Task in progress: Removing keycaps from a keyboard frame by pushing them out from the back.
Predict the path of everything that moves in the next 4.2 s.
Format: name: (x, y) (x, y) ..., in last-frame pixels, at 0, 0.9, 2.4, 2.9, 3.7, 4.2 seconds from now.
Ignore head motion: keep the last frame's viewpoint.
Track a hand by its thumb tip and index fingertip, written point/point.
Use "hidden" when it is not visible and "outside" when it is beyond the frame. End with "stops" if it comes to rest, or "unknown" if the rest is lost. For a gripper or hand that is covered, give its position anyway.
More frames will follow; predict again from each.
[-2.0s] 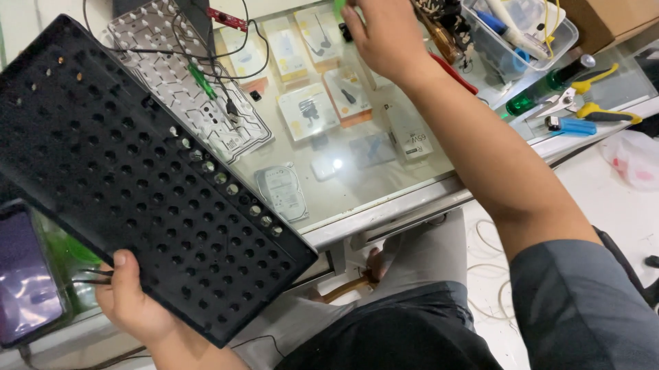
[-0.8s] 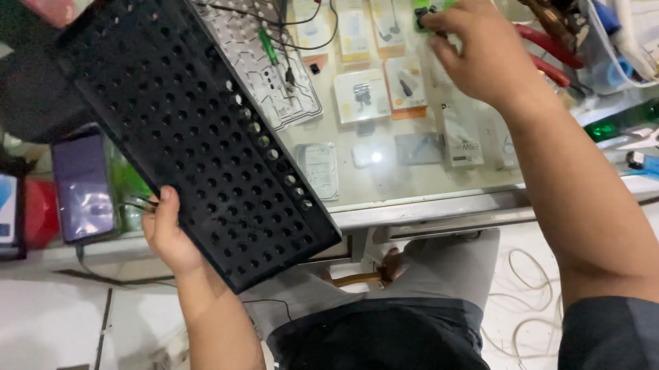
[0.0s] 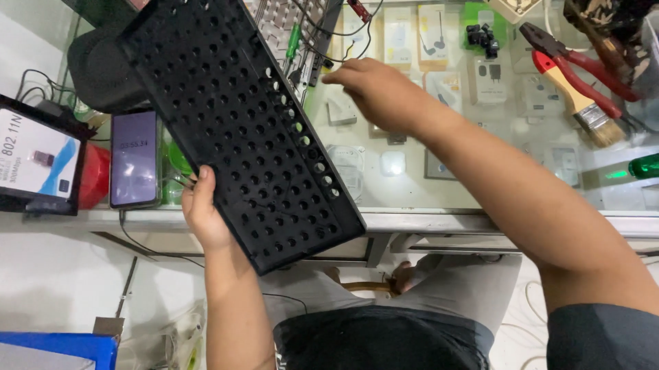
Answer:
black keyboard frame: (239, 118) (405, 33) (413, 29) (413, 34) stops
curved black tweezers: (183, 180) hidden (438, 89) (438, 92) (440, 103) (443, 102)
left hand: (210, 168)/(217, 150) (358, 39)/(347, 59) (433, 88)/(441, 81) (433, 89)/(439, 85) (432, 102)/(440, 98) (432, 101)/(442, 95)
right hand: (351, 87)/(325, 75) (508, 16)/(453, 20) (476, 27)/(462, 24) (476, 28)/(463, 25) (474, 30)/(458, 28) (468, 41)/(464, 16)

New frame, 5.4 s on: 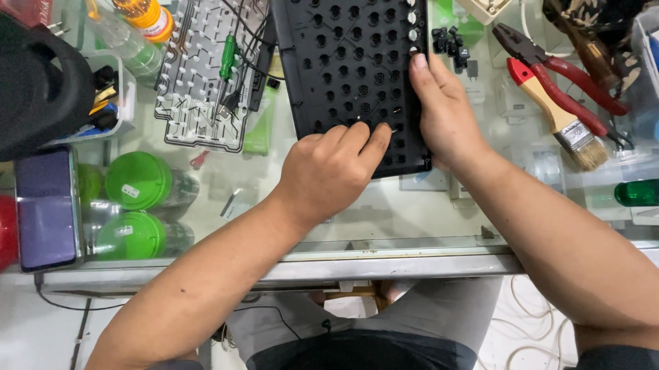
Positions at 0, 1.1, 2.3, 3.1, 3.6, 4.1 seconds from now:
black keyboard frame: (350, 51) (339, 48) (342, 41) (341, 44) (352, 42) (356, 37)
curved black tweezers: (385, 133) (373, 107) (375, 122) (378, 125) (339, 81) (364, 107)
left hand: (367, 132)/(380, 129) (365, 120)/(374, 98) (365, 115)/(377, 115) (358, 123)/(379, 120) (333, 92)/(340, 77) (358, 113)/(367, 101)
right hand: (419, 57)/(394, 46) (406, 86)/(392, 97) (426, 67)/(393, 51) (424, 64)/(404, 88) (433, 52)/(398, 60) (437, 48)/(402, 47)

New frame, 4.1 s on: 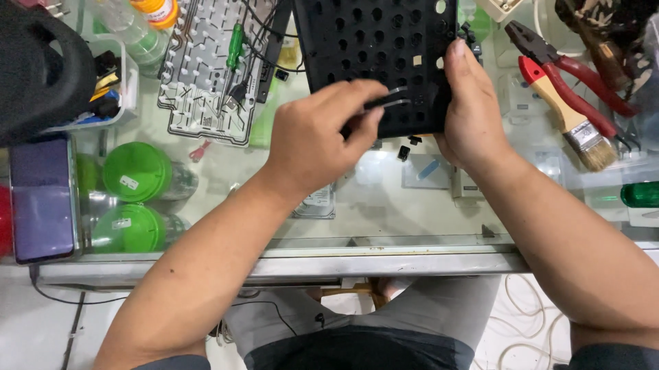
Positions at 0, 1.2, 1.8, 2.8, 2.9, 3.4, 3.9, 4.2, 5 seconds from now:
black keyboard frame: (373, 29) outside outside outside outside outside outside outside outside
curved black tweezers: (381, 101) (401, 125) (404, 126) (398, 123) (397, 123) (389, 121) (392, 122) (392, 123) hidden
left hand: (375, 107)/(384, 95) (395, 128)/(405, 116) (394, 129)/(407, 117) (387, 130)/(399, 120) (388, 127)/(398, 114) (378, 124)/(393, 112) (379, 127)/(395, 114) (381, 127)/(396, 112) (377, 127)/(390, 120)
right hand: (458, 42)/(419, 41) (445, 51)/(413, 36) (448, 48)/(408, 63) (438, 56)/(404, 77) (442, 50)/(409, 73) (455, 43)/(424, 79) (454, 42)/(416, 73) (453, 43)/(415, 75) (448, 47)/(408, 65)

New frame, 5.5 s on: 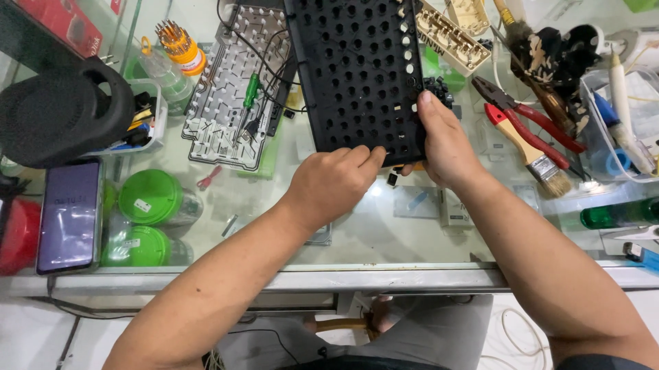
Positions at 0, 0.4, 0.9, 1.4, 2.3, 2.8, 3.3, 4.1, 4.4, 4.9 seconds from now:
curved black tweezers: hidden hidden hidden (370, 140) (373, 150) (373, 150) (375, 147) (378, 142) (380, 148) (381, 147)
left hand: (371, 157)/(379, 151) (372, 159)/(385, 145) (369, 162)/(385, 150) (367, 142)/(374, 127) (372, 148)/(376, 143) (371, 149)/(377, 142) (367, 150)/(377, 144) (373, 143)/(382, 132) stops
right hand: (425, 96)/(396, 111) (426, 97)/(398, 110) (423, 99)/(394, 106) (425, 98)/(405, 86) (407, 108)/(406, 85) (407, 110)/(405, 84) (405, 110)/(405, 83) (405, 111)/(401, 89) (401, 117)/(394, 93) (401, 116)/(392, 94)

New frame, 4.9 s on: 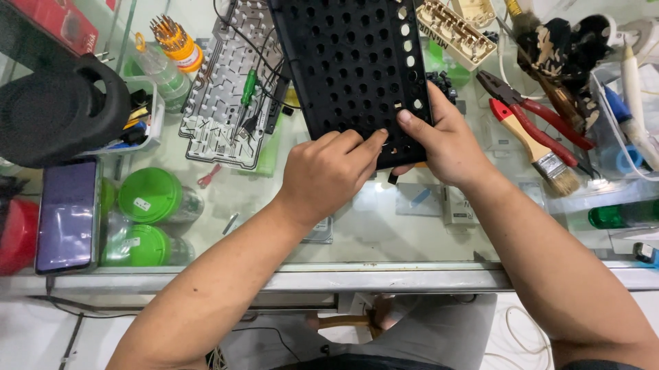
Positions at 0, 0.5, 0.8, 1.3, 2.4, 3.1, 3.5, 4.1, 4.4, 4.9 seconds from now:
black keyboard frame: (350, 53) (350, 55) (347, 54) (348, 56) (340, 56) (334, 60) (333, 59) (384, 65) (319, 47) (266, 43)
curved black tweezers: (380, 146) (378, 142) (377, 139) (374, 135) (375, 138) hidden hidden (300, 93) (209, 56) (155, 43)
left hand: (375, 143)/(385, 134) (369, 144)/(384, 136) (374, 148)/(383, 136) (367, 137)/(377, 123) (374, 140)/(378, 126) (369, 139)/(371, 133) (374, 140)/(372, 136) (334, 98)/(322, 77) (231, 56)/(248, 42) (166, 40)/(195, 24)
right hand: (401, 113)/(392, 90) (399, 116)/(391, 87) (401, 114)/(390, 90) (403, 114)/(395, 93) (400, 119)/(387, 97) (399, 125)/(386, 103) (399, 125)/(388, 107) (461, 85)/(423, 71) (403, 122)/(385, 107) (364, 138)/(359, 100)

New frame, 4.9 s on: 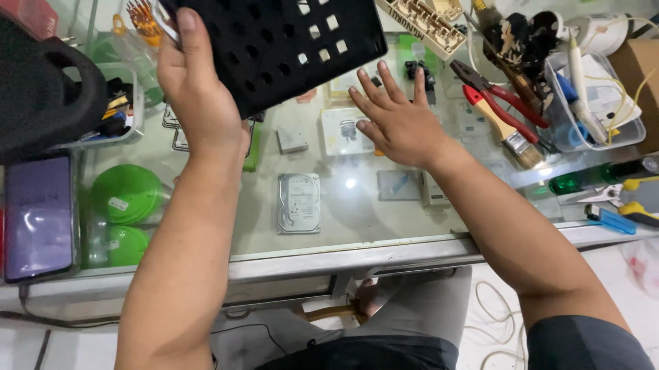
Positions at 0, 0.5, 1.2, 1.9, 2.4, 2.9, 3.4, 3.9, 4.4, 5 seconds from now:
black keyboard frame: (278, 26) (351, 37) (382, 58) (373, 63) (371, 64) stops
curved black tweezers: (167, 23) (265, 51) (327, 77) (362, 132) (361, 133) (357, 130) (361, 131) (361, 132) (360, 132) hidden
left hand: (182, 20)/(205, 6) (283, 53)/(283, 86) (333, 93)/(327, 78) (354, 121)/(370, 127) (345, 129)/(373, 126) (347, 124)/(367, 127) (352, 125)/(371, 127) (353, 124)/(371, 127) (353, 125)/(372, 127) (351, 130)/(369, 131)
right hand: (359, 124)/(350, 89) (411, 67)/(396, 31) (440, 62)/(402, 61) (434, 66)/(396, 63) (431, 66)/(394, 66) (428, 68)/(393, 68) stops

